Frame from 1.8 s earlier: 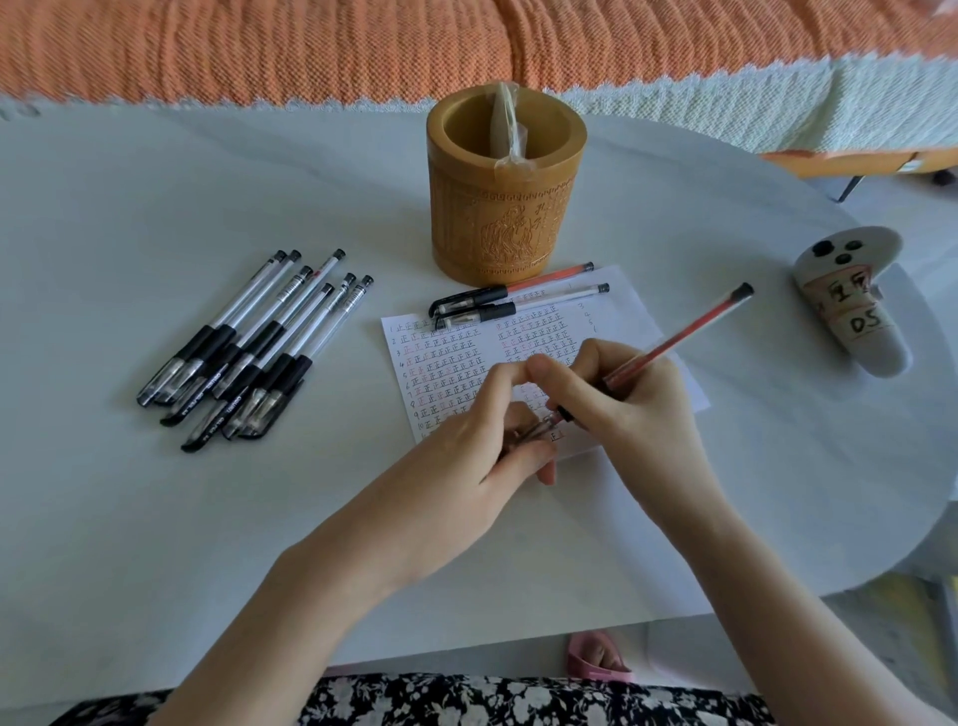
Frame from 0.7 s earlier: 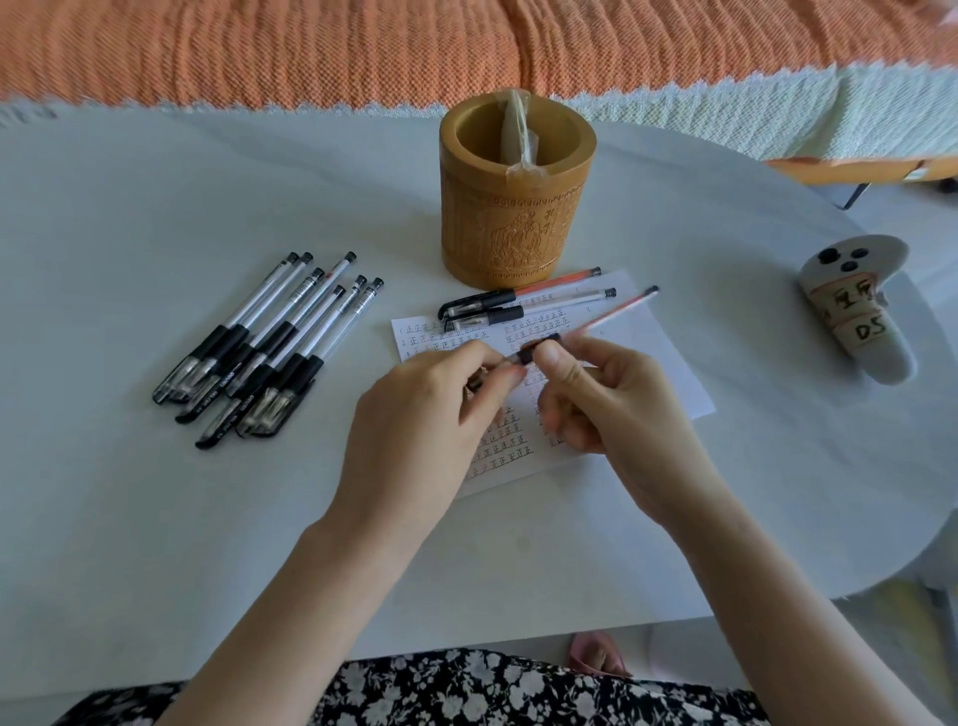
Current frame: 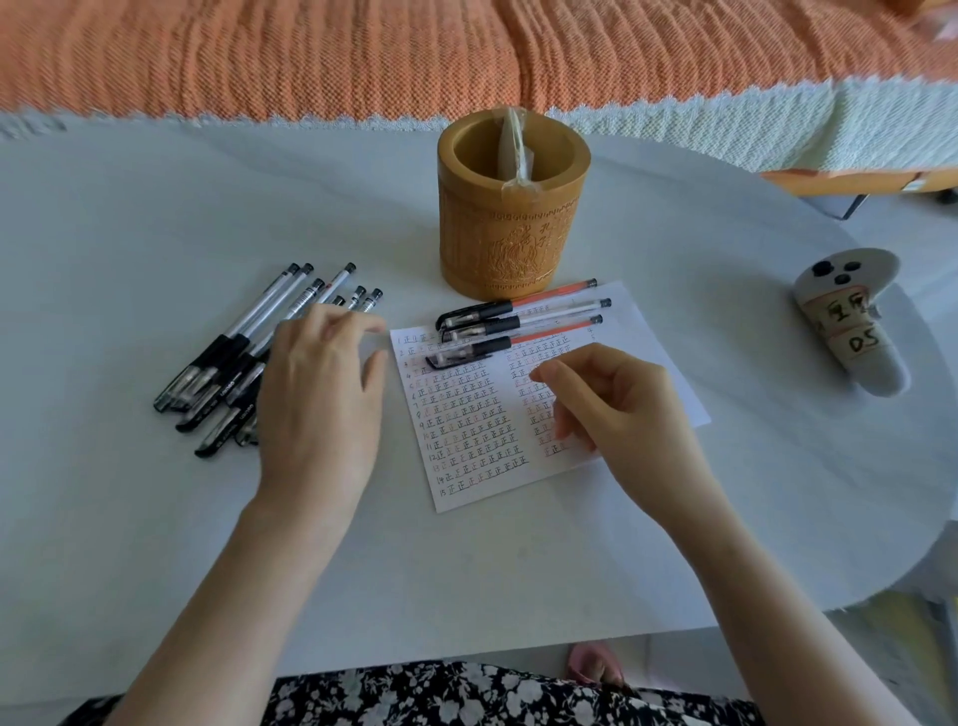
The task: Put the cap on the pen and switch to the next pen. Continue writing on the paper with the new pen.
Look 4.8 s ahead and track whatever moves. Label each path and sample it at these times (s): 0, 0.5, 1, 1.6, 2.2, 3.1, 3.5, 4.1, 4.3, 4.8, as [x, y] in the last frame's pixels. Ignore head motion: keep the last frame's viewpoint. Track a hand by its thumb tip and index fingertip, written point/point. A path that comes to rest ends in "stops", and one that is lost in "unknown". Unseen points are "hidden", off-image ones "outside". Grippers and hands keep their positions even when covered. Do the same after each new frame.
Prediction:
clear gel pen with black grip: [368, 304] [388, 337] [534, 374] [554, 365] [690, 358] [685, 391] stops
left hand: [378, 347]/[377, 319] [398, 334]/[396, 285] [523, 401]/[507, 380] [530, 391]/[526, 394] [540, 446]/[511, 416] [541, 452]/[514, 420] stops
right hand: [544, 363]/[536, 388] [530, 357]/[520, 381] [589, 315]/[555, 349] [617, 301]/[584, 337] [646, 338]/[600, 319] [593, 386]/[627, 434] [593, 385]/[631, 432] [593, 394]/[632, 433] stops

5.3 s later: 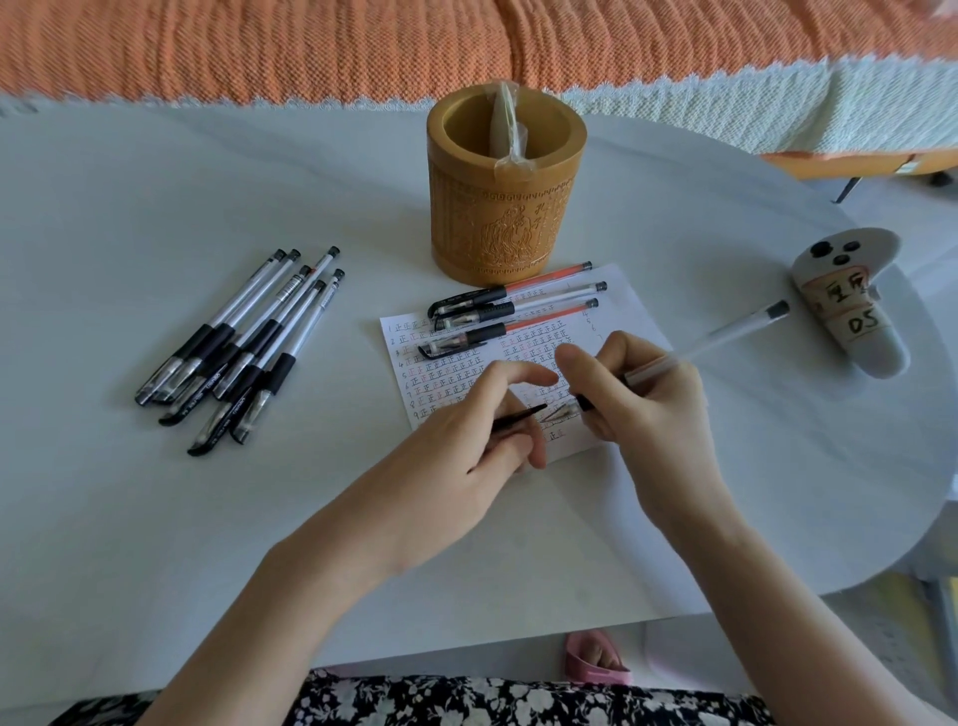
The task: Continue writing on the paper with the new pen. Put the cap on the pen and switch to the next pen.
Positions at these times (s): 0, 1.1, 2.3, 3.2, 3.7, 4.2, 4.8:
clear gel pen with black grip: [663, 364] [595, 355] [948, 681] hidden hidden hidden hidden
clear gel pen with black grip and barcode: [290, 353] [290, 353] [290, 353] [290, 353] [295, 330] [302, 368] [543, 337]
left hand: [540, 432]/[570, 384] [545, 403]/[506, 394] outside [397, 380]/[411, 359] [286, 386]/[309, 361] [284, 379]/[296, 342] [519, 367]/[515, 352]
right hand: [558, 344]/[603, 400] [540, 387]/[528, 360] [885, 676]/outside [632, 400]/[642, 358] [495, 343]/[491, 337] [479, 357]/[465, 355] [555, 296]/[535, 332]

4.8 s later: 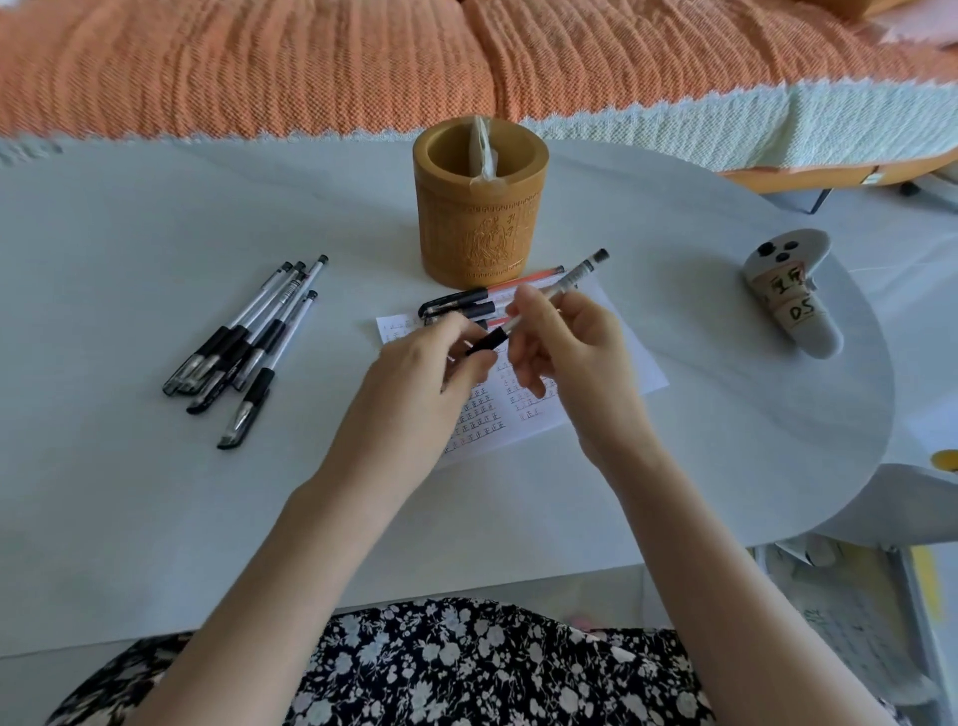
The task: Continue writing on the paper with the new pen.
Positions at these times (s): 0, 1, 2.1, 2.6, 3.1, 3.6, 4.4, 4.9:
clear gel pen with black grip and barcode: [513, 323] [649, 327] [625, 350] stops
left hand: [494, 350]/[491, 339] [538, 404]/[514, 381] stops
right hand: [522, 288]/[507, 321] [595, 306]/[564, 301] [555, 359]/[585, 394] stops

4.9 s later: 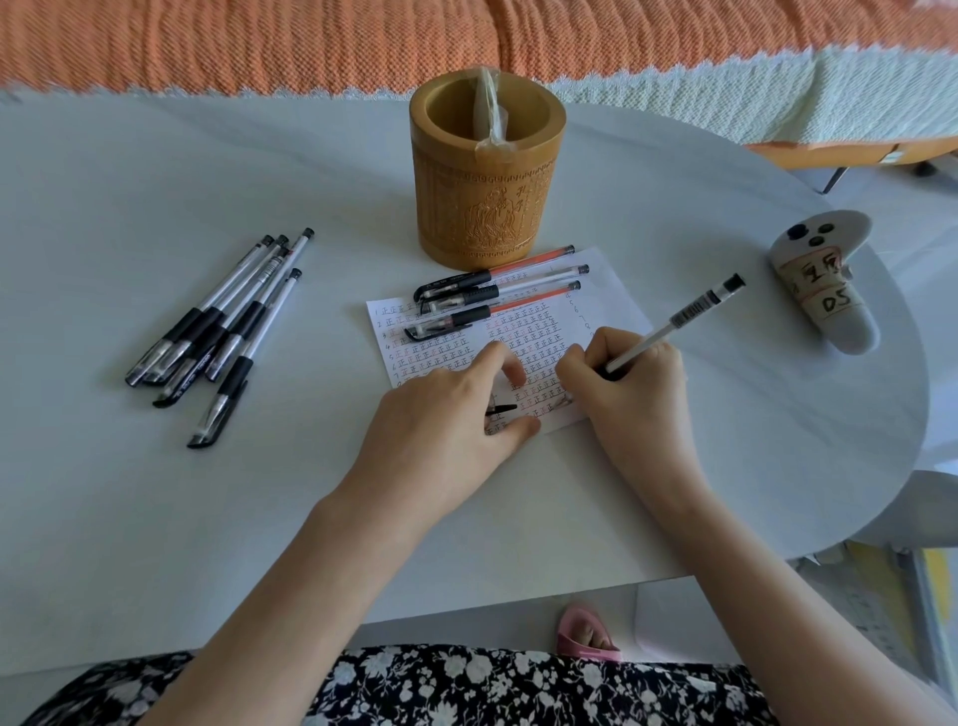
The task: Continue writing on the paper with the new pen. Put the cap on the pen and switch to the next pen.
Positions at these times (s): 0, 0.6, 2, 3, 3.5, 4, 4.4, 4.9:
clear gel pen with black grip and barcode: [647, 341] [652, 339] [608, 319] [511, 316] [510, 324] stops
clear gel pen with black grip and barcode: [247, 356] [247, 356] [247, 356] [247, 356] [291, 279] [372, 331] [503, 344] [532, 325]
left hand: [550, 408]/[523, 373] [551, 407]/[525, 372] [525, 373]/[525, 379] [471, 350]/[451, 319] [285, 326]/[301, 298] [384, 309]/[381, 262] [506, 364]/[485, 300] [499, 346]/[502, 376]
right hand: [568, 359]/[604, 394] [571, 364]/[610, 386] [556, 313]/[557, 341] [540, 317]/[536, 348] [531, 324]/[536, 348] [529, 304]/[518, 336] [534, 296]/[512, 324] [593, 267]/[563, 289]

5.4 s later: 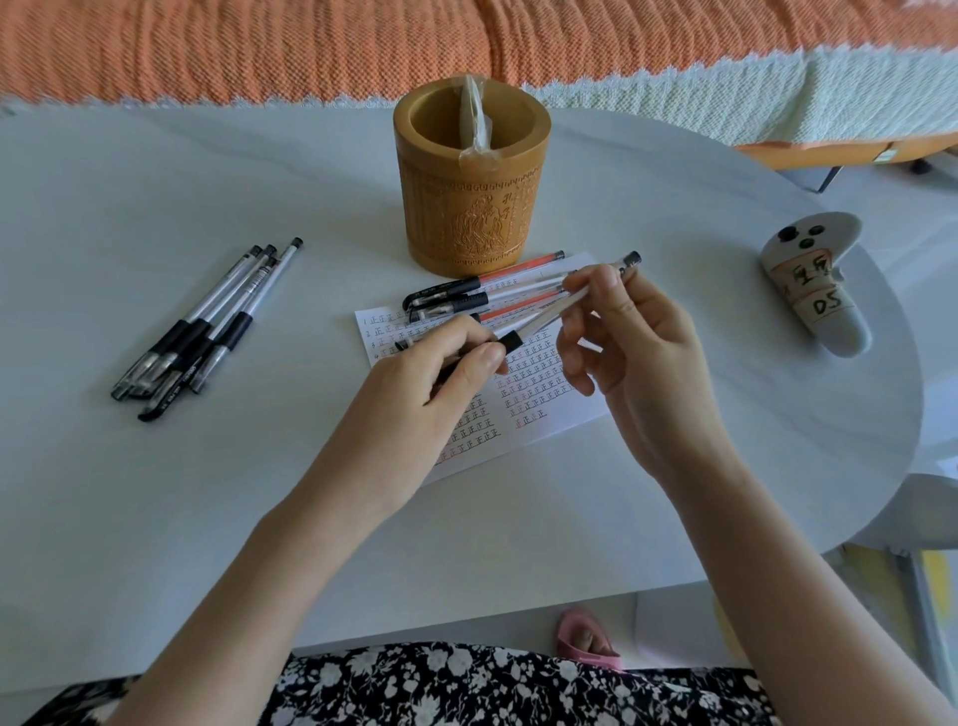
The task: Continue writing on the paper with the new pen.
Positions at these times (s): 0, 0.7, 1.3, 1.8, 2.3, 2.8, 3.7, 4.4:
clear gel pen with black grip and barcode: [527, 331] [640, 321] [666, 340] [653, 344] [646, 345] stops
left hand: [503, 344]/[504, 375] [548, 390]/[515, 388] [545, 418]/[531, 381] stops
right hand: [591, 270]/[563, 292] [595, 296]/[563, 305] [564, 324]/[588, 371] [570, 356]/[609, 393] stops

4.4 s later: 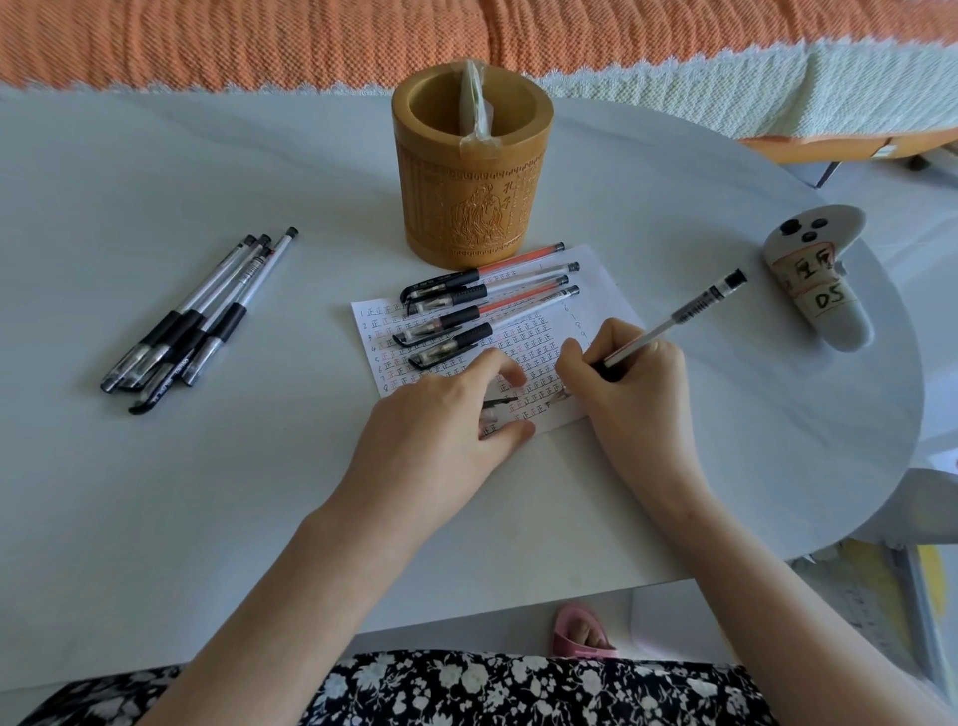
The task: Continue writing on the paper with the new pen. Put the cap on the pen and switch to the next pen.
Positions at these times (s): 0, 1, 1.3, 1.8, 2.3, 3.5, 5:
clear gel pen with black grip and barcode: [648, 337] [651, 334] [651, 334] [683, 316] [646, 320] [486, 278] [483, 321]
left hand: [544, 417]/[524, 377] [544, 415]/[528, 377] [545, 416]/[525, 375] [531, 390]/[541, 363] [550, 402]/[546, 341] [464, 311]/[445, 311] [245, 330]/[270, 299]
right hand: [565, 349]/[604, 386] [568, 356]/[609, 385] [573, 359]/[610, 384] [581, 314]/[621, 353] [545, 313]/[597, 360] [516, 316]/[506, 340] [504, 329]/[497, 336]

